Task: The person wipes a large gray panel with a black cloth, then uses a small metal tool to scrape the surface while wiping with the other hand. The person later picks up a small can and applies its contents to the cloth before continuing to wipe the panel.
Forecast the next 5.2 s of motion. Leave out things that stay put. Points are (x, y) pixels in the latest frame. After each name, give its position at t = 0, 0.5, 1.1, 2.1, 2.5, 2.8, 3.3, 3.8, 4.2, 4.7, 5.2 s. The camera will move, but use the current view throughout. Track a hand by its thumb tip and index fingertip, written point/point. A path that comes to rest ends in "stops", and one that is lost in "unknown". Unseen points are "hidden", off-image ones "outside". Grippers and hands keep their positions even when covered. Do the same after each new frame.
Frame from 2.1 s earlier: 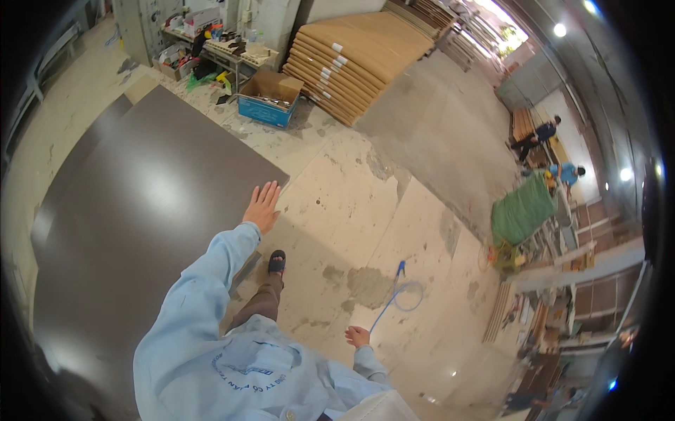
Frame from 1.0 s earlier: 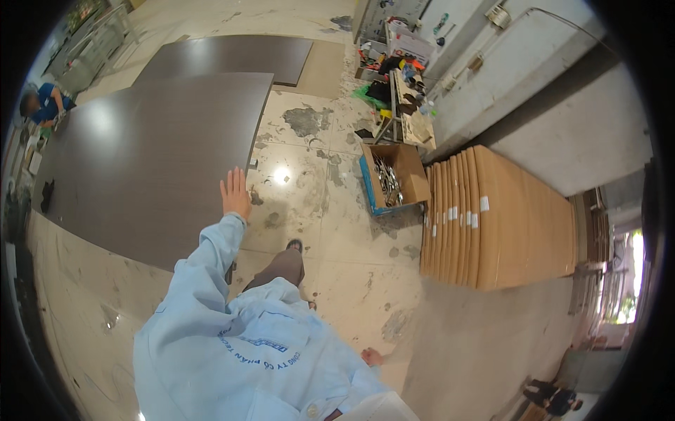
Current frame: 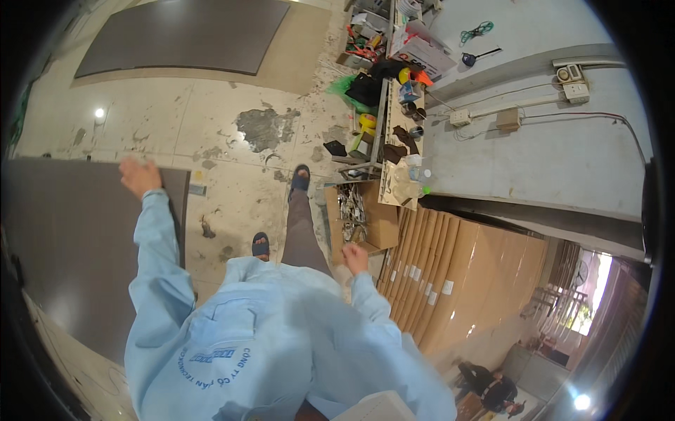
small jar of dark paint: (416, 133) (416, 133) (416, 133) (416, 133) (415, 135) (414, 126) (331, 98) (305, 110) (310, 104) (316, 80) (209, 82)
black cloth: (386, 69) (386, 69) (386, 69) (386, 69) (386, 69) (386, 69) (386, 69) (395, 62) (391, 49) (341, 61) (230, 75)
thin metal touch-up tool: hidden hidden hidden (385, 161) (386, 166) (391, 165) (380, 77) (409, 70) (384, 63) (334, 55) (248, 54)
left hand: (148, 162)/(129, 159) (105, 204)/(96, 212) (101, 206)/(91, 215) (404, 141)/(413, 123) (410, 143)/(415, 130) (411, 134)/(413, 121) (332, 111)/(326, 94) (311, 122)/(301, 107) (314, 116)/(306, 100) (322, 95)/(310, 74) (234, 89)/(205, 76)
right hand: (343, 247)/(343, 248) (384, 138)/(383, 145) (411, 149)/(407, 155) (383, 158)/(384, 160) (384, 162)/(385, 165) (392, 160)/(391, 160) (385, 80)/(385, 80) (406, 68)/(406, 70) (404, 51)/(400, 51) (350, 61)/(350, 60) (257, 48)/(259, 47)

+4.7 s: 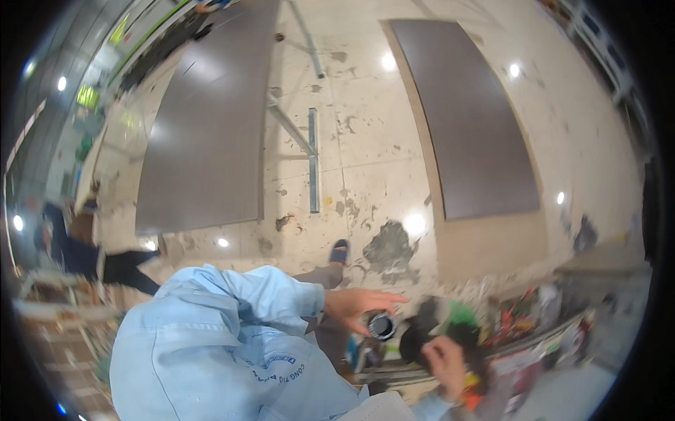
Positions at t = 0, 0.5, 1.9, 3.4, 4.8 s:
small jar of dark paint: (381, 325) (280, 241) (192, 174) (147, 243) (123, 240)
black cloth: (418, 343) (352, 229) (272, 76) (284, 199) (157, 278)
thin metal touch-up tool: (444, 322) (390, 241) hidden hidden (164, 257)
left hand: (368, 333)/(392, 315) (283, 270)/(300, 227) (208, 181)/(194, 172) (160, 248)/(149, 239) (133, 245)/(128, 231)
right hand: (425, 350)/(428, 348) (397, 251)/(402, 251) (275, 77)/(275, 80) (284, 200)/(291, 201) (164, 264)/(166, 262)

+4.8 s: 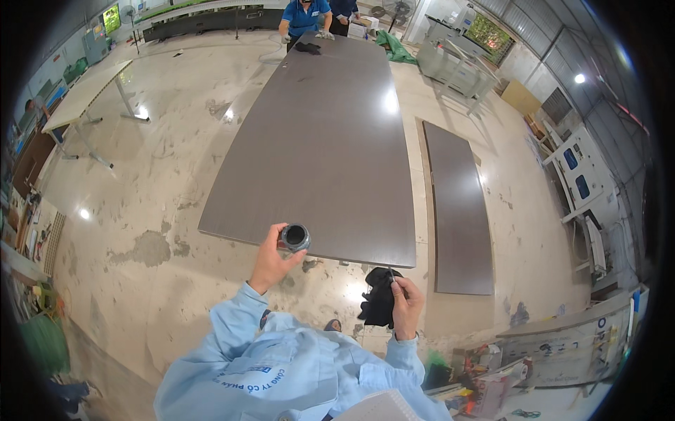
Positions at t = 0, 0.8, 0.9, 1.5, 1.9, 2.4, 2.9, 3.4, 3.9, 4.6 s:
small jar of dark paint: (294, 238) (343, 250) (344, 255) (343, 258) (339, 255) (340, 255) (336, 253) (346, 252) (343, 256) (377, 289)
black cloth: (378, 298) (386, 282) (381, 281) (405, 266) (383, 288) (383, 286) (379, 288) (384, 290) (380, 292) (411, 300)
thin metal touch-up tool: (393, 277) (372, 261) (365, 259) (359, 258) (365, 261) (367, 261) (360, 262) (368, 256) (362, 264) (430, 285)
left hand: (304, 250)/(288, 226) (344, 264)/(341, 237) (341, 266)/(342, 240) (337, 271)/(342, 244) (340, 269)/(335, 242) (344, 269)/(335, 241) (341, 266)/(332, 241) (347, 262)/(339, 243) (346, 269)/(334, 245) (375, 301)/(380, 275)
right hand: (390, 284)/(391, 282) (387, 265)/(390, 264) (377, 262)/(380, 263) (362, 266)/(363, 266) (380, 266)/(380, 263) (380, 267)/(381, 263) (375, 266)/(376, 263) (378, 264)/(377, 259) (376, 269)/(376, 266) (424, 291)/(424, 291)

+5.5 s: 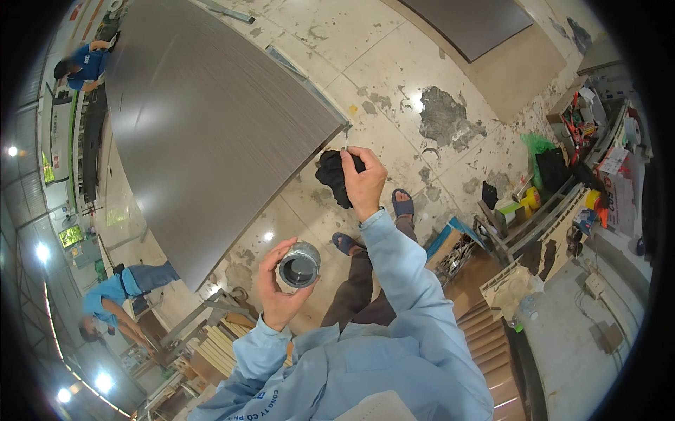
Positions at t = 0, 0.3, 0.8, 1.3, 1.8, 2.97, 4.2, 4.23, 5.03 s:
small jar of dark paint: (299, 265) (302, 271) (307, 282) (306, 287) (302, 292) (285, 317) (283, 324) (282, 324) (273, 325)
black cloth: (334, 176) (336, 180) (348, 190) (360, 177) (344, 190) (341, 217) (327, 217) stops
thin metal touch-up tool: (346, 141) (347, 144) (333, 166) (361, 145) (344, 164) (346, 184) (323, 183) (324, 177) (328, 177)
left hand: (315, 277)/(285, 248) (317, 283)/(288, 253) (322, 294)/(291, 267) (323, 296)/(292, 273) (319, 300)/(286, 280) (299, 324)/(272, 305) (299, 330)/(268, 315) (299, 329)/(268, 315) (287, 331)/(259, 317)
right hand: (345, 153)/(348, 149) (347, 157)/(351, 154) (349, 173)/(350, 168) (364, 164)/(365, 160) (352, 179)/(352, 175) (347, 196)/(350, 193) (330, 194)/(330, 188) stops

